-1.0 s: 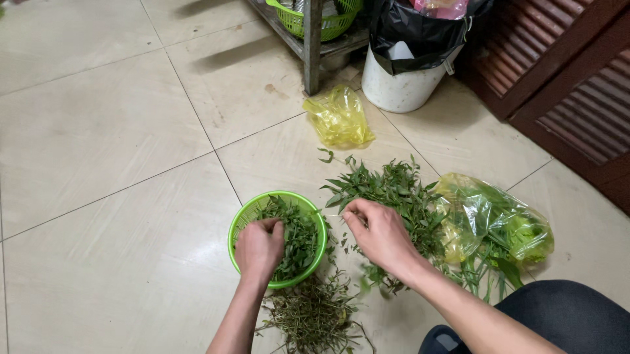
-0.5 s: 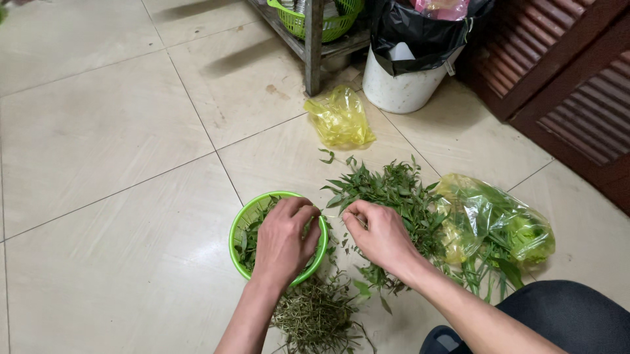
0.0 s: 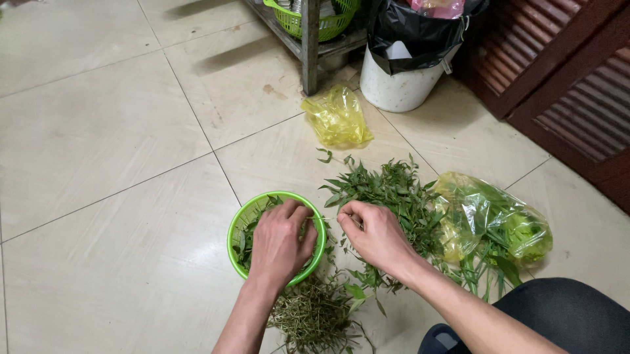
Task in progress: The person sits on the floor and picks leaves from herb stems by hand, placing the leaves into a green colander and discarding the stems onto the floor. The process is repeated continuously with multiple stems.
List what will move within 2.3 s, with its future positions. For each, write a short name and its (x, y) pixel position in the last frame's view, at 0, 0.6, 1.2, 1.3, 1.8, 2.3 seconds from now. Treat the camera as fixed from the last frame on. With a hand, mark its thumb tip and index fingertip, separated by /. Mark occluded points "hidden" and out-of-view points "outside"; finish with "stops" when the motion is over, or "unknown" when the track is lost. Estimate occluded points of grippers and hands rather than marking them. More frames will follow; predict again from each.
leafy herb stem: (348, 252) (344, 255) (342, 239) stops
left hand: (307, 223)/(312, 222) (283, 219)/(288, 217) (309, 212)/(316, 205) (328, 221)/(334, 217) (339, 233)/(340, 234) (337, 231)/(333, 236)
right hand: (340, 221)/(335, 223) (343, 222)/(339, 226) (347, 207)/(346, 217) (350, 205)/(349, 214) (343, 209)/(342, 218) (343, 216)/(340, 222)

